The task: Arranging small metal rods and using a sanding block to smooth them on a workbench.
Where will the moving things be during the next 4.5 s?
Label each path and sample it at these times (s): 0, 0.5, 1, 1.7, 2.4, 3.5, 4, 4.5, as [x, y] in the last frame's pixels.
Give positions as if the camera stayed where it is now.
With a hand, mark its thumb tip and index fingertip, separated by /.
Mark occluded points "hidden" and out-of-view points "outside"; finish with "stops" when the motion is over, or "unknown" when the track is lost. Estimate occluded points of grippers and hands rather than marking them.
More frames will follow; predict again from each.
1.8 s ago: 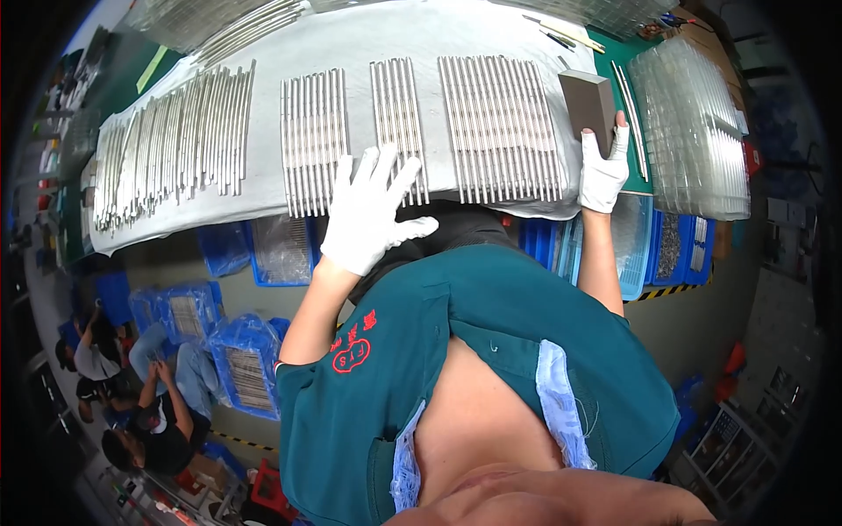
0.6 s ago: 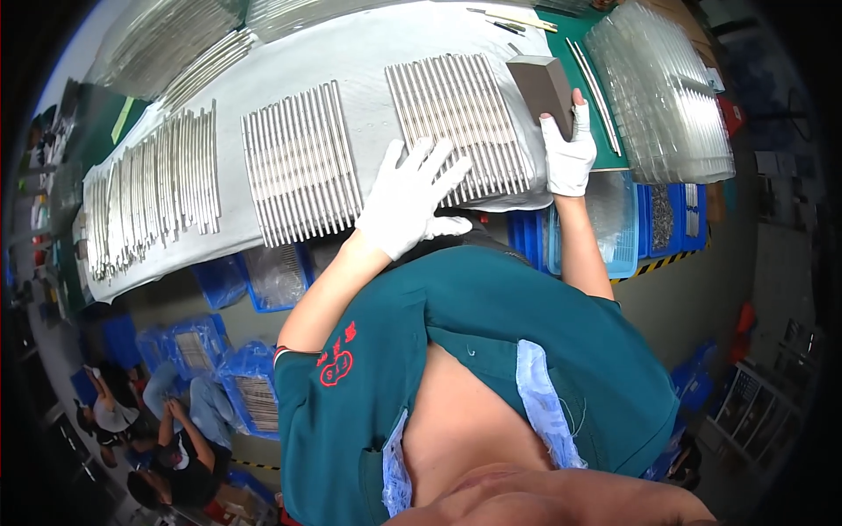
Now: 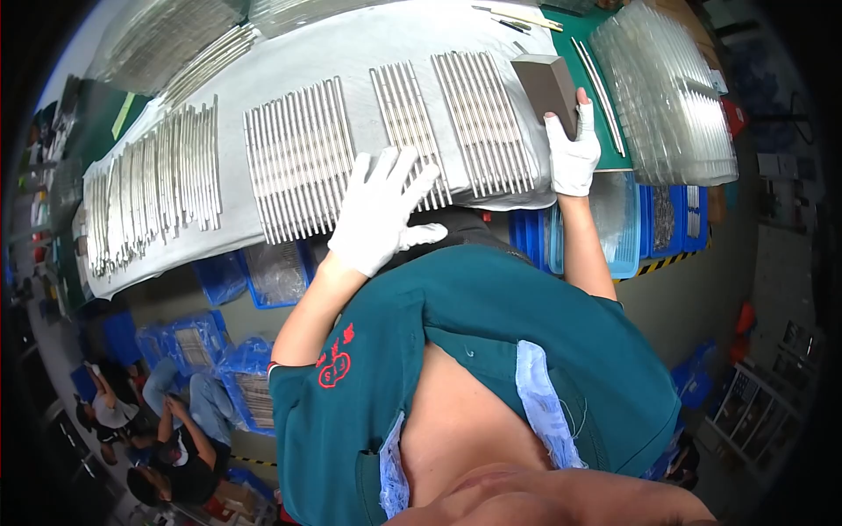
row of metal rods: [391, 142] [392, 142] [387, 145] [388, 145] [392, 143] hidden [375, 147] [362, 147]
left hand: [444, 233]/[432, 164] [449, 231]/[442, 163] [490, 224]/[503, 158] [465, 234]/[471, 166] [465, 231]/[474, 165] unknown

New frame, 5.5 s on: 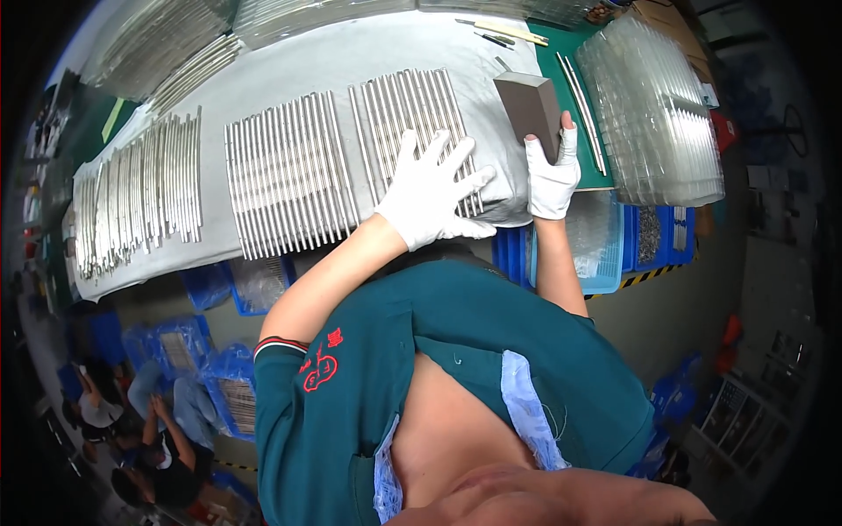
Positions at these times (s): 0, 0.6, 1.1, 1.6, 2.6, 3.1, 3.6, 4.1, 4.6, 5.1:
dark gray sanding block: [529, 110] [533, 109] [538, 108] stops
row of metal rods: [351, 160] [343, 163] [349, 160] [354, 158] [372, 151] [384, 150] [381, 155] [364, 160] [377, 156] [377, 158]
left hand: [481, 231]/[488, 168] [457, 236]/[458, 169] [380, 189]/[350, 134] [414, 184]/[389, 129] [302, 161]/[264, 147] [316, 146]/[282, 143] [343, 108]/[327, 74] [311, 102]/[293, 81] [383, 114]/[377, 72] [457, 124]/[456, 78]
right hand: [523, 137]/[563, 110] [525, 135]/[565, 107] [533, 133]/[568, 106] [535, 131]/[569, 104] [536, 132]/[571, 106] [535, 130]/[568, 104] [540, 129]/[573, 103] [541, 128]/[575, 102] [537, 130]/[571, 104] [533, 131]/[574, 108]

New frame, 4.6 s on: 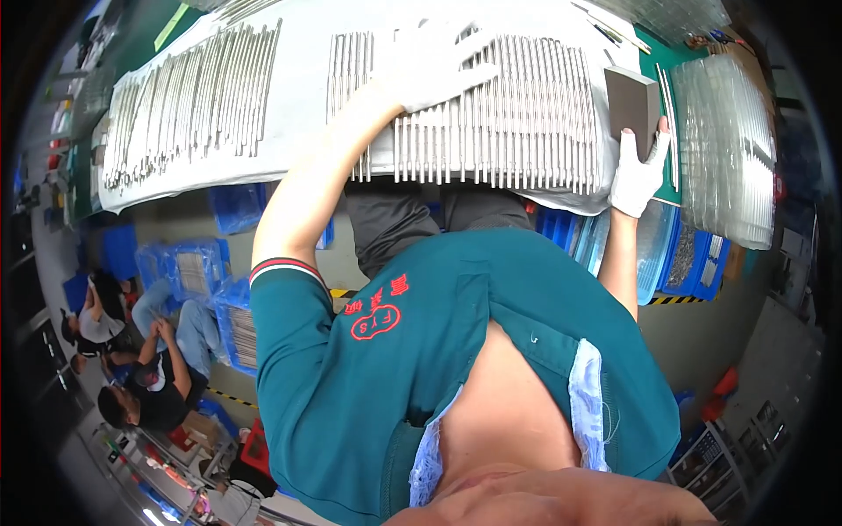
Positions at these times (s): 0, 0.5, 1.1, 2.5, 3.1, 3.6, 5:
dark gray sanding block: [633, 108] [634, 108] [633, 112] [535, 6] stops
row of metal rods: [471, 108] [465, 110] [467, 104] [454, 105] [455, 112] [449, 114] [460, 109]
left hand: [488, 68]/[489, 26] [556, 99]/[562, 55] [582, 134]/[593, 92] [346, 104]/[351, 79] [337, 109]/[346, 85] [333, 111]/[350, 87] [313, 95]/[317, 75]
right hand: [625, 128]/[661, 115] [621, 128]/[662, 119] [613, 132]/[657, 126] [556, 6]/outside [496, 70]/[479, 29] [471, 69]/[451, 32] [452, 67]/[433, 30]

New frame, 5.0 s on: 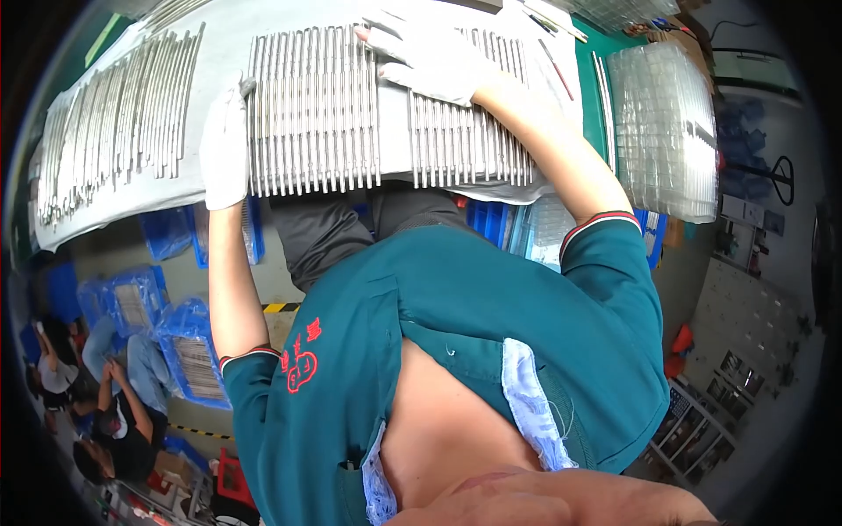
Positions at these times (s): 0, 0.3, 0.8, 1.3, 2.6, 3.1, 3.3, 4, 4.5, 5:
dark gray sanding block: [476, 4] [476, 4] [476, 4] [476, 4] [476, 4] [476, 4] [476, 4] outside [449, 51] [433, 69]
row of metal rods: [388, 108] [388, 106] [384, 102] [380, 105] [378, 108] [397, 101] [401, 100] [409, 95] stops
left hand: [236, 103]/[240, 81] [236, 101]/[238, 78] [216, 118]/[211, 100] [198, 106]/[207, 81] [196, 111]/[203, 80] [213, 112]/[209, 89] [232, 101]/[229, 76] [359, 175]/[360, 133] [354, 174]/[361, 134] [361, 179]/[374, 149]
right hand: [380, 65]/[362, 26] [337, 67]/[320, 28] [345, 65]/[331, 22] [308, 55]/[287, 37] [280, 84]/[261, 45] [320, 97]/[295, 63] [398, 32]/outside [490, 3]/outside [468, 84]/[471, 40] [457, 105]/[449, 57]

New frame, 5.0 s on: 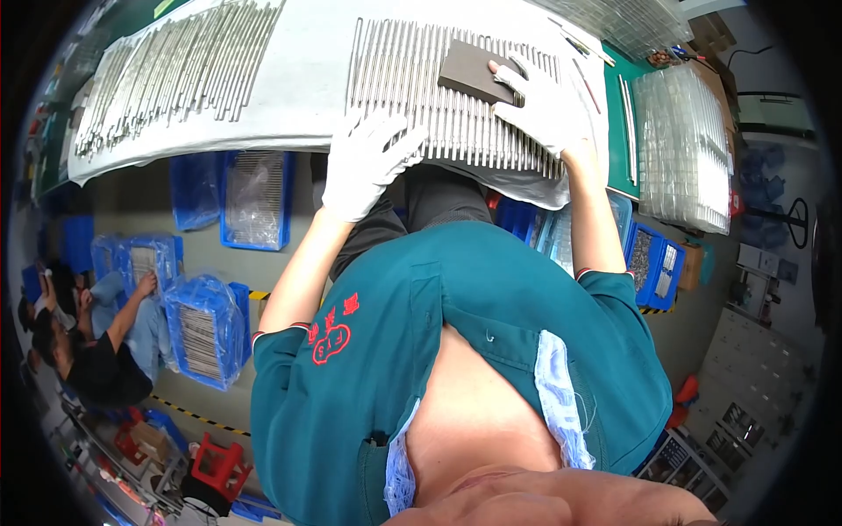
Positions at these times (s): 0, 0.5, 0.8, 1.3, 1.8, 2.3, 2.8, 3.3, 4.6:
dark gray sanding block: [480, 72] [443, 95] [435, 89] [604, 96] [598, 95] [520, 114] [479, 94] [424, 79] [522, 88]
left hand: [406, 160]/[422, 133] [409, 160]/[418, 134] [413, 158]/[420, 132] [416, 167]/[412, 136] [370, 94]/[363, 69] [304, 45]/[332, 36] [322, 43]/[349, 30] [318, 43]/[347, 28] [448, 97]/[448, 59]
right hand: [498, 106]/[494, 65] [461, 125]/[441, 97] [467, 123]/[447, 94] [579, 122]/[612, 100] [577, 124]/[601, 102] [536, 149]/[527, 120] [495, 124]/[481, 98] [448, 109]/[432, 86] [533, 115]/[525, 85]

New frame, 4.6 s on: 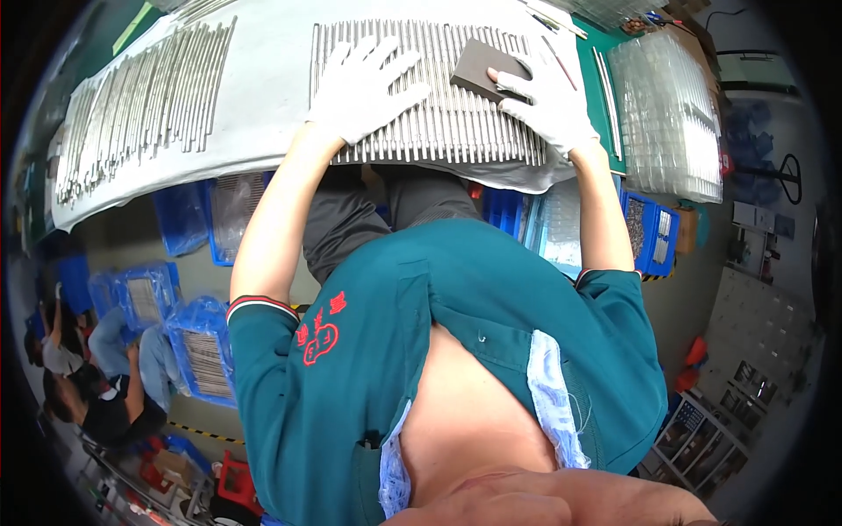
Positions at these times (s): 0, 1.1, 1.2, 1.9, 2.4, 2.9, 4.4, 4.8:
dark gray sanding block: [491, 72] [516, 75] [524, 90] [431, 88] [539, 96] [513, 91] outside [497, 53]
row of metal rods: [428, 89] [399, 93] stops
left hand: [414, 91]/[410, 52] [236, 62]/[264, 35] [231, 67]/[263, 37] [235, 63]/[271, 34] [247, 53]/[261, 39] [242, 54]/[259, 42] [229, 61]/[257, 46] [234, 60]/[258, 44]
right hand: [505, 99]/[494, 68] [530, 112]/[520, 79] [539, 122]/[527, 90] [456, 112]/[439, 86] [549, 126]/[538, 96] [527, 113]/[511, 89] outside [511, 86]/[503, 51]

